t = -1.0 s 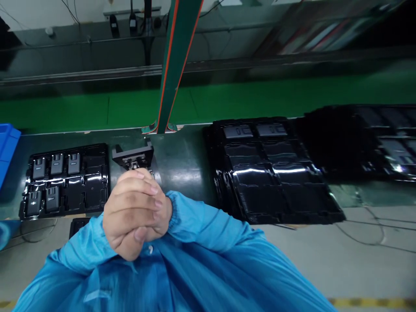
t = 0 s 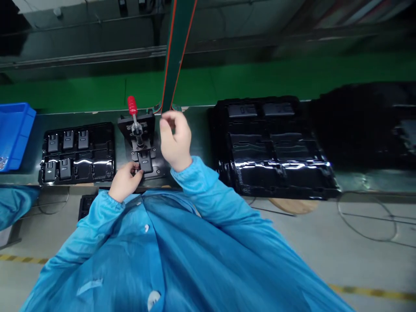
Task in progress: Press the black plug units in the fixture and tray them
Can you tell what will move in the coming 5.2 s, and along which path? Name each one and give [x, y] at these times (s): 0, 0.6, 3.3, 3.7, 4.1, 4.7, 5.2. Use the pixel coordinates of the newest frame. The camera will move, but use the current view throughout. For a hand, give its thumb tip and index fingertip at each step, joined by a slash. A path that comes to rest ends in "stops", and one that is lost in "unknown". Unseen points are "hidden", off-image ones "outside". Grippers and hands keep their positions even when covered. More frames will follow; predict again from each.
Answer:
black plug unit: [146, 162] [143, 162] [287, 128] stops
left hand: [141, 171]/[140, 168] [144, 164]/[138, 157] [160, 209]/[162, 204] [168, 208]/[167, 211] [82, 173]/[82, 173] [73, 168]/[66, 165] [67, 164]/[63, 168]
right hand: [162, 121]/[159, 117] [151, 169]/[150, 162] [413, 90]/[359, 115] [236, 182]/[228, 189] [182, 173]/[185, 180] [180, 171]/[184, 176] [180, 171]/[183, 176]

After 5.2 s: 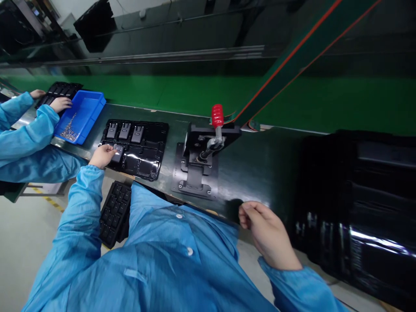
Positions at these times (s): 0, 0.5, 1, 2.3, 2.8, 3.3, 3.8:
black plug unit: [117, 154] [146, 164] [193, 182] [195, 178] stops
left hand: [117, 151]/[113, 153] [146, 162]/[140, 164] [195, 179]/[184, 179] [193, 173]/[182, 182] [194, 187]/[184, 181] [174, 189]/[169, 187] [159, 184]/[157, 182]
right hand: [240, 204]/[242, 210] [220, 208]/[217, 207] [192, 201]/[190, 188] [199, 189]/[196, 179] [210, 188]/[206, 181] [254, 160]/[254, 156] [235, 106]/[229, 114]

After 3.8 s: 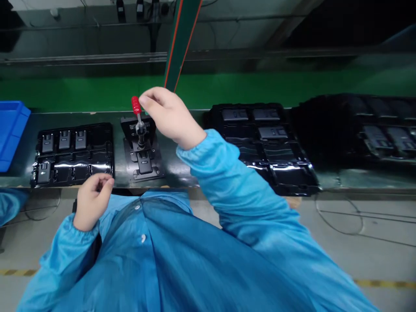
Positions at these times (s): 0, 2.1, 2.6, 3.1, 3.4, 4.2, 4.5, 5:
black plug unit: [144, 162] [144, 162] [144, 162] [144, 162] [144, 162] [144, 166] [141, 177] [146, 186]

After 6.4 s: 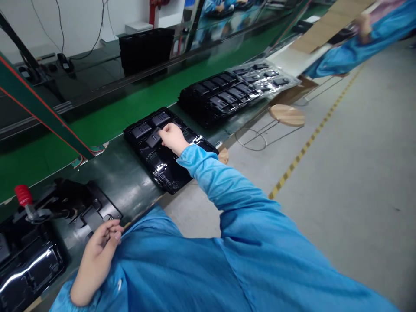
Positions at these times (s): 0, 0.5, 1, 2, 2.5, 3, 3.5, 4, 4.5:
black plug unit: outside outside outside outside outside [74, 249] [89, 224] stops
left hand: [118, 230]/[117, 221] [96, 260]/[99, 256] outside unknown
right hand: [161, 133]/[163, 134] [159, 144]/[164, 142] [120, 214]/[124, 212] [101, 273]/[107, 278] [103, 273]/[104, 278] [93, 260]/[86, 250] [101, 233]/[96, 227] [101, 228]/[96, 223] [79, 205]/[74, 197]

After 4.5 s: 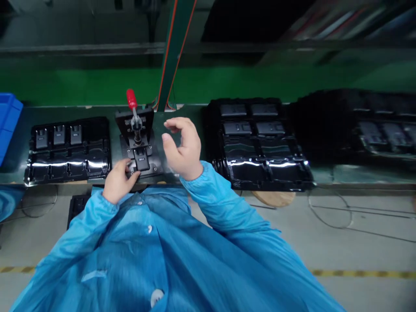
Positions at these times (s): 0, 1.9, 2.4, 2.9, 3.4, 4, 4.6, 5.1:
red-handled press lever: [131, 99] hidden [136, 124] [131, 98] stops
black plug unit: [141, 159] hidden hidden [141, 158] [139, 169] [143, 183] [146, 180] [147, 183]

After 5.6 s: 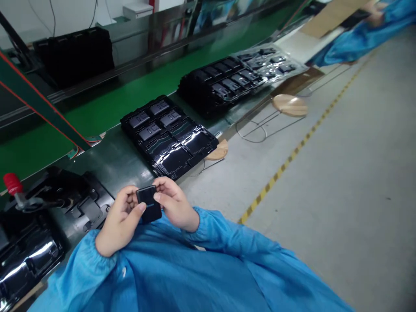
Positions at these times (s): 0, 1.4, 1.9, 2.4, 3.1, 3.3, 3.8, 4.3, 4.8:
black plug unit: [149, 204] [181, 128] [182, 131] stops
black plug unit: outside outside outside outside outside outside outside outside [8, 270]
left hand: [142, 203]/[138, 193] [175, 236]/[181, 231] unknown
right hand: [152, 194]/[153, 188] [190, 123]/[192, 124] [179, 170]/[173, 167] [137, 202]/[134, 204] [129, 191]/[128, 189] [128, 192]/[127, 192] [125, 195]/[125, 195] [125, 196]/[126, 196] [112, 218]/[108, 216]

